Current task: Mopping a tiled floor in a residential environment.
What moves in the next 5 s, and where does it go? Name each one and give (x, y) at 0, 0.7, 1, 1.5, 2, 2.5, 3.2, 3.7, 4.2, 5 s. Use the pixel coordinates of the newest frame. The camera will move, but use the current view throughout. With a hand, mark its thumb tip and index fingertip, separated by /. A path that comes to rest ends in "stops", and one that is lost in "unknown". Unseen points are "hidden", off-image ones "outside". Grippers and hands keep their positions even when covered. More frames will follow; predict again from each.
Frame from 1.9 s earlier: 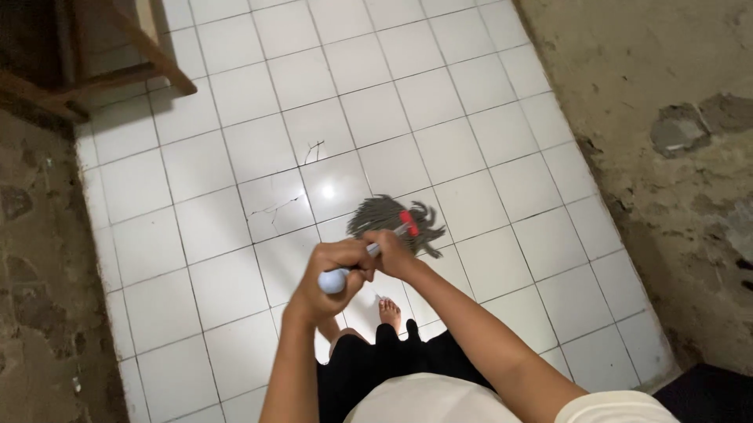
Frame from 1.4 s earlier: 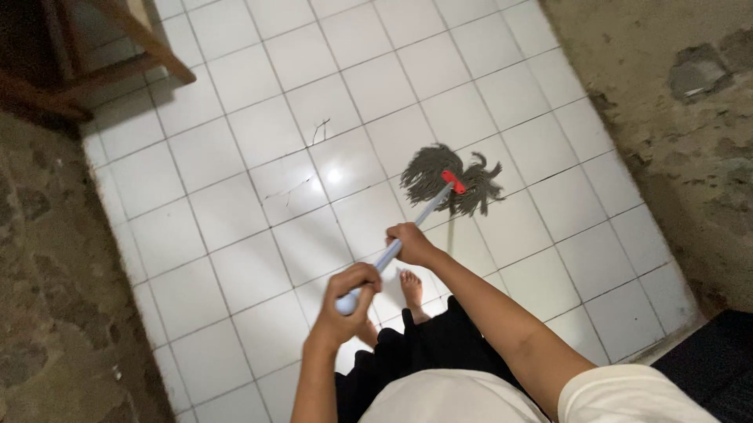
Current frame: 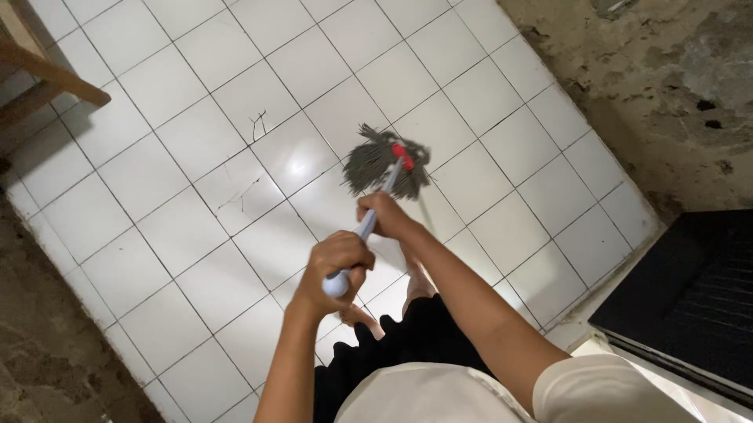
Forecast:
string mop with pale blue handle: (381, 197) (369, 112) (361, 89) (441, 101) (398, 100) (401, 91) (475, 111) (449, 100) (455, 103) (468, 119)
left hand: (359, 271)/(365, 270) (361, 148)/(370, 148) (419, 130)/(426, 113) (420, 58)/(427, 54) (405, 82)/(415, 82) (414, 94)/(422, 90) (453, 102)/(463, 107) (452, 126)/(462, 128) (460, 133)/(469, 134) (482, 113)/(492, 118)
right hand: (360, 220)/(368, 222) (334, 152)/(353, 154) (344, 137)/(360, 134) (410, 129)/(425, 132) (361, 119)/(376, 129) (372, 121)/(386, 123) (438, 129)/(444, 137) (411, 129)/(424, 135) (415, 135)/(428, 140) (424, 135)/(436, 142)

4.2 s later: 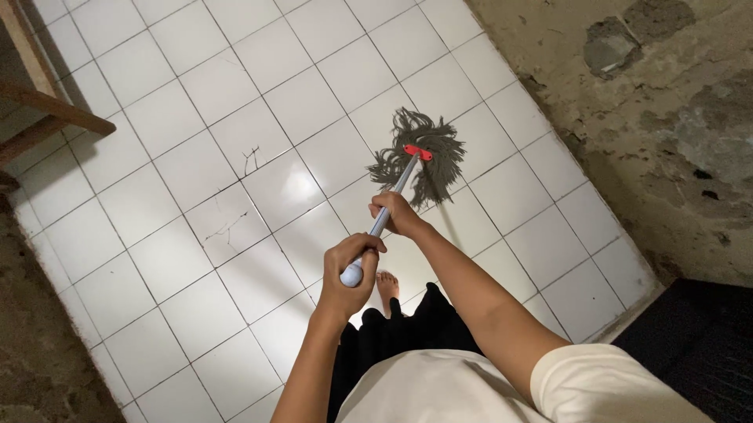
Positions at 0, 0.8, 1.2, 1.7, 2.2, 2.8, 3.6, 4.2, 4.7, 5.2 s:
string mop with pale blue handle: (394, 194) (400, 217) (402, 203) (395, 197) (402, 198) (407, 205) (433, 201) (339, 211) (256, 225) (333, 210)
left hand: (369, 251)/(380, 251) (381, 244)/(391, 248) (365, 256)/(378, 258) (363, 255)/(376, 257) (377, 255)/(390, 255) (385, 264)/(397, 262) (417, 258)/(426, 261) (322, 280)/(330, 280) (264, 280)/(268, 276) (293, 277)/(304, 277)
right hand: (369, 207)/(382, 214) (372, 214)/(384, 221) (371, 222)/(378, 224) (371, 219)/(380, 220) (378, 217)/(387, 222) (381, 225)/(392, 229) (406, 219)/(418, 225) (322, 233)/(338, 235) (260, 244)/(276, 242) (324, 237)/(332, 233)

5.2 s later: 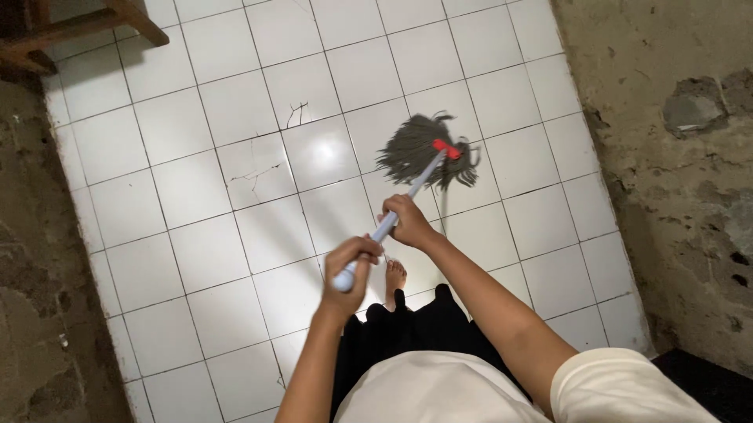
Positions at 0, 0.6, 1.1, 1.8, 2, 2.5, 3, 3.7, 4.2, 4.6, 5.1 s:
string mop with pale blue handle: (408, 196) (257, 217) (282, 250) (374, 275) (314, 288) (265, 350) (259, 363) (77, 293) outside outside outside
left hand: (368, 255)/(378, 258) (240, 307)/(246, 306) (212, 309)/(224, 309) (300, 326)/(305, 330) (246, 369)/(253, 374) outside outside (60, 399)/(60, 402) outside outside outside
right hand: (380, 218)/(388, 217) (257, 235)/(267, 237) (272, 254)/(280, 254) (343, 260)/(349, 268) (281, 281)/(297, 288) (265, 349)/(277, 345) (264, 335)/(282, 334) (126, 289)/(140, 289) (58, 225)/(74, 224) (7, 177)/(23, 175) outside

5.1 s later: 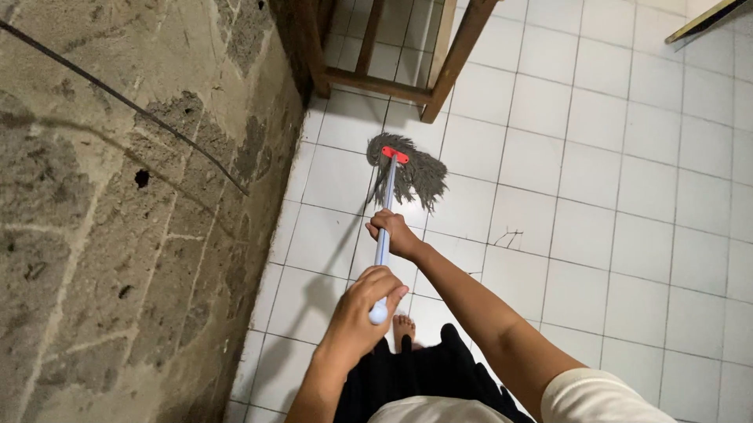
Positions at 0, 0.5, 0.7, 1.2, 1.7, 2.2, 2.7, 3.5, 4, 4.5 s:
string mop with pale blue handle: (386, 209) (345, 173) (348, 170) (361, 162) (365, 137) (372, 126) (372, 137) (377, 145) (319, 178) (303, 184)
left hand: (405, 289)/(396, 292) (348, 243)/(343, 243) (354, 246)/(351, 244) (367, 251)/(363, 250) (367, 203)/(365, 198) (381, 184)/(378, 183) (370, 199)/(367, 200) (339, 208)/(339, 208) unknown
right hand: (367, 226)/(378, 231) (335, 198)/(344, 203) (341, 196)/(349, 199) (352, 194)/(358, 196) (362, 192)/(355, 183) (377, 182)/(370, 164) (360, 180)/(362, 179) (359, 162)/(362, 162) (283, 202)/(295, 203) (278, 205)/(291, 214)

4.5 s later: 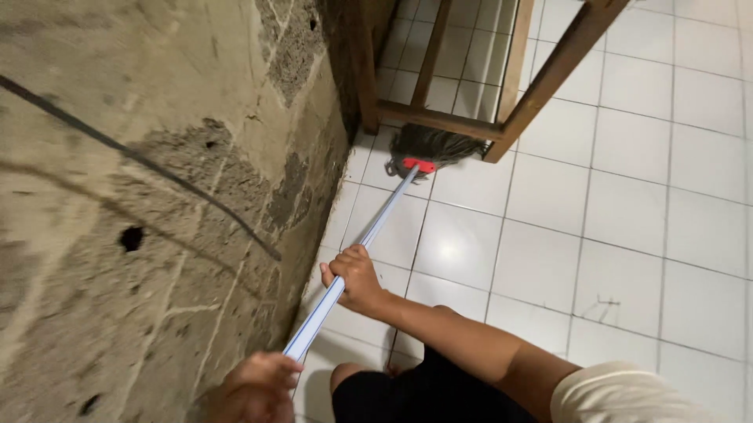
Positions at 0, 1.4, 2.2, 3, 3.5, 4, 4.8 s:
string mop with pale blue handle: (362, 244) (461, 270) (619, 300) (543, 223) (722, 308) (548, 299) outside
left hand: (278, 392)/(280, 397) (544, 403)/outside (643, 419)/outside (674, 338)/(648, 342) outside/(739, 362) outside outside
right hand: (324, 268)/(341, 282) (407, 281)/(423, 292) (544, 301)/(548, 306) (463, 249)/(477, 264) (588, 291)/(589, 304) (451, 307)/(470, 321) (505, 404)/(514, 418)

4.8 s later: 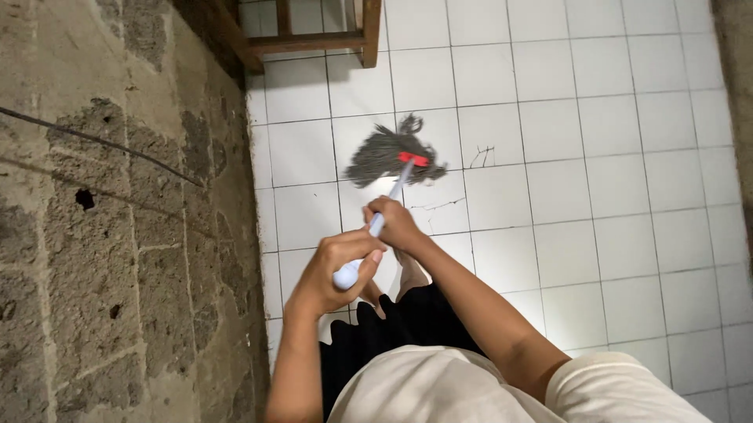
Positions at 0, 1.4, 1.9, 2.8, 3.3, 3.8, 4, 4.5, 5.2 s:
string mop with pale blue handle: (389, 201) (439, 303) (480, 309) outside outside outside outside outside outside
left hand: (377, 251)/(379, 255) (473, 387)/(464, 388) (473, 393)/(471, 389) outside outside outside outside outside outside
right hand: (364, 213)/(373, 219) (406, 313)/(410, 306) (436, 305)/(444, 308) outside outside outside outside outside outside

